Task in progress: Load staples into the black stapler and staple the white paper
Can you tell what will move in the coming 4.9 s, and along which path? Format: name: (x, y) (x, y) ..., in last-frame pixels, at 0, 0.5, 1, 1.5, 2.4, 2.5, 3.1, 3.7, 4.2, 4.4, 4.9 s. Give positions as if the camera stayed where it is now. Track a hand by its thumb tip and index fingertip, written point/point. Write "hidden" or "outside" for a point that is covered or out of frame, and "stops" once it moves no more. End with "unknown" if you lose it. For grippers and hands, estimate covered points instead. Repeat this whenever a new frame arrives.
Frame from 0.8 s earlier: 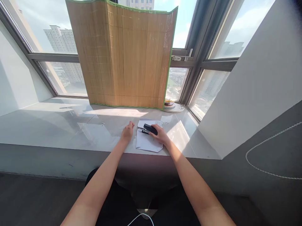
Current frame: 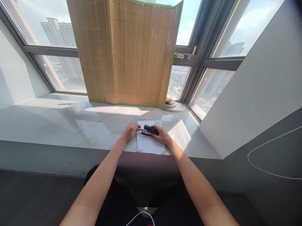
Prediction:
black stapler: (151, 131) (150, 130) (151, 131) (153, 130) (160, 125) (164, 126) (170, 136) (165, 137) stops
white paper with handwriting: (151, 138) (151, 138) (151, 138) (151, 138) (150, 136) (150, 135) (146, 133) (150, 134) stops
left hand: (140, 129)/(141, 128) (139, 129)/(140, 129) (139, 130)/(141, 129) (139, 130)/(141, 129) (142, 134)/(144, 132) (142, 134)/(143, 131) (153, 144)/(159, 141) (163, 150)/(168, 145) (163, 150)/(167, 145) (163, 150)/(167, 145) (163, 150)/(165, 146)
right hand: (151, 134)/(150, 128) (151, 134)/(150, 128) (151, 133)/(150, 128) (154, 132)/(153, 127) (161, 126)/(161, 121) (166, 127)/(165, 122) (172, 137)/(168, 132) (166, 139)/(162, 132) (166, 138)/(159, 133) (166, 138)/(159, 133) (161, 139)/(158, 134)

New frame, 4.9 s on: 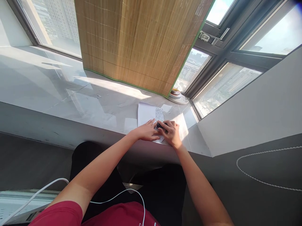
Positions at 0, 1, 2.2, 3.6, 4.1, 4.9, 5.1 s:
black stapler: (162, 127) (168, 123) (159, 121) (122, 108) (122, 109) (144, 115) (144, 115)
white paper with handwriting: (151, 122) (151, 123) (162, 131) (124, 115) (124, 116) (149, 122) (149, 122)
left hand: (159, 139)/(162, 135) (159, 128)/(162, 125) (118, 108)/(116, 101) (92, 95)/(96, 93) (98, 96)/(100, 95) (133, 113)/(137, 112) (134, 114)/(136, 111)
right hand: (160, 128)/(157, 122) (167, 123)/(168, 120) (159, 123)/(162, 125) (127, 100)/(132, 96) (126, 109)/(121, 107) (152, 111)/(148, 109) (146, 113)/(147, 108)

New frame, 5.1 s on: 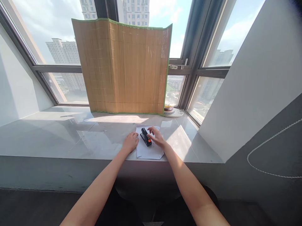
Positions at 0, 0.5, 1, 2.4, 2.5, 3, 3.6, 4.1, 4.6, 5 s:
black stapler: (146, 137) (145, 136) (147, 134) (148, 130) (146, 132) (144, 134) (151, 132) stops
small strip of staples: hidden hidden hidden hidden hidden hidden (140, 137) (142, 139) (163, 124) (170, 125)
left hand: (137, 138)/(138, 136) (137, 138)/(138, 135) (137, 138)/(138, 135) (130, 133)/(132, 131) (132, 133)/(133, 132) (132, 133)/(133, 131) (141, 136)/(140, 137) (143, 139)/(143, 141) (140, 135)/(141, 140) (138, 133)/(139, 137)
right hand: (147, 135)/(147, 131) (146, 140)/(144, 131) (154, 129)/(153, 130) (149, 133)/(150, 132) (149, 134)/(148, 134) (148, 135)/(144, 139) (151, 132)/(154, 131) (142, 139)/(142, 138) (162, 125)/(162, 126) (172, 129)/(172, 127)

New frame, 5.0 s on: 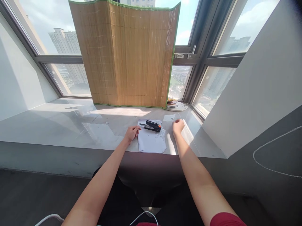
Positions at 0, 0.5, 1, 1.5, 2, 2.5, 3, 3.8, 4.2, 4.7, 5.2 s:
black stapler: (152, 126) (152, 126) (152, 126) (151, 126) (150, 127) (151, 127) (152, 126) (151, 130) (151, 130) (178, 136) (174, 136)
left hand: (139, 126)/(141, 130) (136, 120)/(137, 117) (136, 125)/(138, 125) (137, 124)/(141, 123) (140, 126)/(142, 125) (140, 127)/(142, 126) (141, 128)/(143, 127) (147, 134)/(144, 126) (147, 135)/(144, 125) (152, 143)/(155, 139) (151, 146)/(161, 144)
right hand: (174, 123)/(175, 121) (172, 125)/(171, 123) (160, 122)/(160, 121) (152, 129)/(151, 124) (152, 130)/(150, 125) (152, 130)/(150, 125) (153, 129)/(152, 124) (150, 132)/(148, 128) (150, 132)/(149, 127) (178, 137)/(177, 131) (175, 137)/(171, 132)

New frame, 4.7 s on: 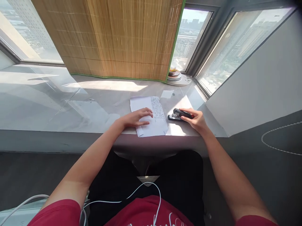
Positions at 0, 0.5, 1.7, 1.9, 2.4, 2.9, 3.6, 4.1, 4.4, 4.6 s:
black stapler: (180, 116) (176, 116) (167, 117) (167, 117) (166, 118) (172, 113) (174, 110) (147, 101) (155, 105) (172, 105)
white paper with handwriting: (148, 116) (148, 116) (151, 116) (152, 116) (151, 116) (150, 116) (150, 116) (150, 117) (156, 119) (172, 119)
left hand: (149, 124)/(153, 120) (147, 127)/(159, 125) (151, 132)/(158, 126) (151, 132)/(158, 125) (152, 132)/(160, 126) (152, 129)/(162, 124) (151, 127)/(160, 123) (151, 126)/(157, 124) (151, 123)/(154, 124) (151, 121)/(153, 123)
right hand: (180, 117)/(179, 110) (176, 117)/(172, 111) (170, 121)/(162, 114) (171, 120)/(161, 114) (169, 122)/(159, 115) (175, 115)/(169, 107) (173, 111)/(174, 106) (147, 102)/(148, 98) (157, 108)/(157, 103) (172, 108)/(172, 104)

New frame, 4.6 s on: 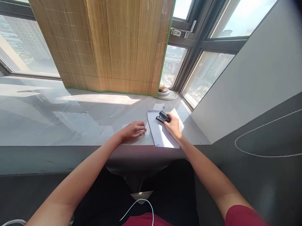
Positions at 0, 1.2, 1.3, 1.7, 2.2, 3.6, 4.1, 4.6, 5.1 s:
black stapler: (163, 117) (121, 118) (116, 119) (119, 119) (144, 119) (142, 115) stops
white paper with handwriting: (163, 129) (118, 130) (114, 133) (118, 132) (141, 131) stops
left hand: (144, 132)/(146, 134) (97, 112)/(100, 117) (88, 115)/(89, 119) (87, 118)/(86, 119) (97, 116)/(98, 117) (129, 119)/(131, 116) (125, 115)/(128, 115) (125, 116)/(128, 117) (123, 118)/(127, 115)
right hand: (163, 120)/(163, 117) (118, 110)/(118, 109) (113, 110)/(113, 108) (121, 113)/(122, 115) (146, 115)/(145, 118) (148, 107)/(145, 110) (151, 106)/(151, 109) (150, 112)/(148, 114) (149, 114)/(145, 117)

